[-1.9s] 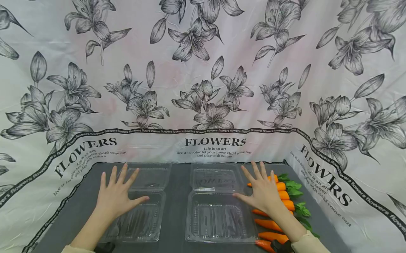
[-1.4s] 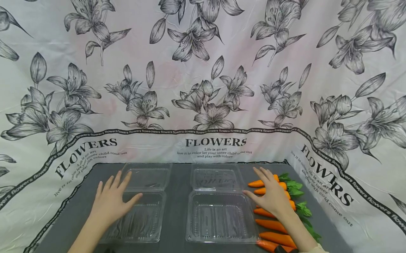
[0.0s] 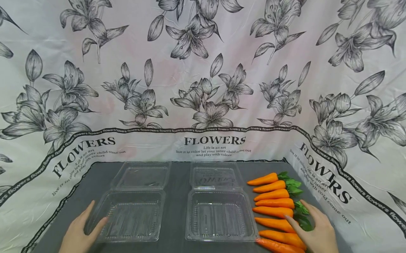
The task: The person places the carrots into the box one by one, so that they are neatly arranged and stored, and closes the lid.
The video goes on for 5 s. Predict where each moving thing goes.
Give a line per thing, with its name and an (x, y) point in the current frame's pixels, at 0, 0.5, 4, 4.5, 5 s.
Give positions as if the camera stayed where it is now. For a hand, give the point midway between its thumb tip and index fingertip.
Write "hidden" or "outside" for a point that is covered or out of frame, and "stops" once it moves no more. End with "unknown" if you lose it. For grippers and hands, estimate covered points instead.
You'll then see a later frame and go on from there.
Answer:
orange carrot with green leaves: (282, 247) (282, 247) hidden (266, 201) (246, 194)
left hand: (105, 206) (105, 211) (107, 217) stops
right hand: (295, 207) (312, 221) unknown

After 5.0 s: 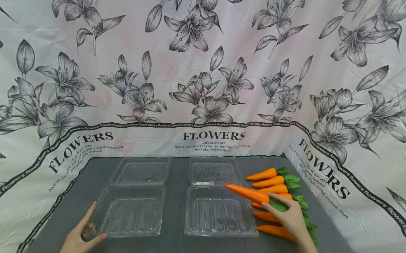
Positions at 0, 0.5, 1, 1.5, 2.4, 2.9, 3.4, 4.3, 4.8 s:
orange carrot with green leaves: (253, 195) (237, 188) (221, 185) (206, 183) (180, 182) (168, 183) (158, 184) (141, 186) (131, 195)
right hand: (267, 195) (250, 189) (234, 186) (219, 185) (192, 184) (180, 183) (171, 184) (152, 186) (143, 193)

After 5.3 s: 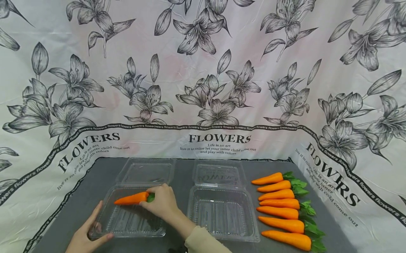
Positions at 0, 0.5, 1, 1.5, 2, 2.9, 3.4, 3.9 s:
right hand: (147, 197) (151, 201) (154, 200) (156, 202) (158, 203) (186, 199) (206, 196) (227, 196)

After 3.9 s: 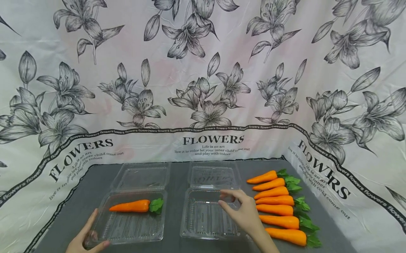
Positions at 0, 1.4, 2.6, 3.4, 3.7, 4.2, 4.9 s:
orange carrot with green leaves: (289, 236) (289, 236) (288, 237) (289, 238) (290, 236) (291, 231) (285, 222)
right hand: (222, 196) (304, 215) (303, 233) (305, 237) (307, 236) (304, 228) (297, 222)

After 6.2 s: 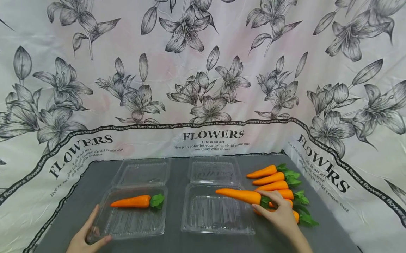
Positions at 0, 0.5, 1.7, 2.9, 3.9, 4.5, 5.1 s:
orange carrot with green leaves: (244, 196) (228, 190) (197, 184) (159, 191) (134, 211) (131, 214) (131, 214)
right hand: (256, 197) (241, 191) (210, 185) (173, 191) (148, 209) (143, 211) (146, 215)

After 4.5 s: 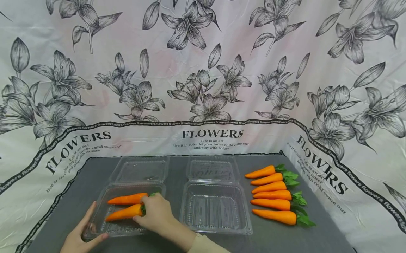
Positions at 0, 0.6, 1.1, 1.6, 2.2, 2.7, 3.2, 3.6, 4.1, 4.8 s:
right hand: (141, 209) (144, 213) (144, 212) (143, 207) (143, 208) (143, 204) (159, 206) (169, 205) (189, 203) (226, 196)

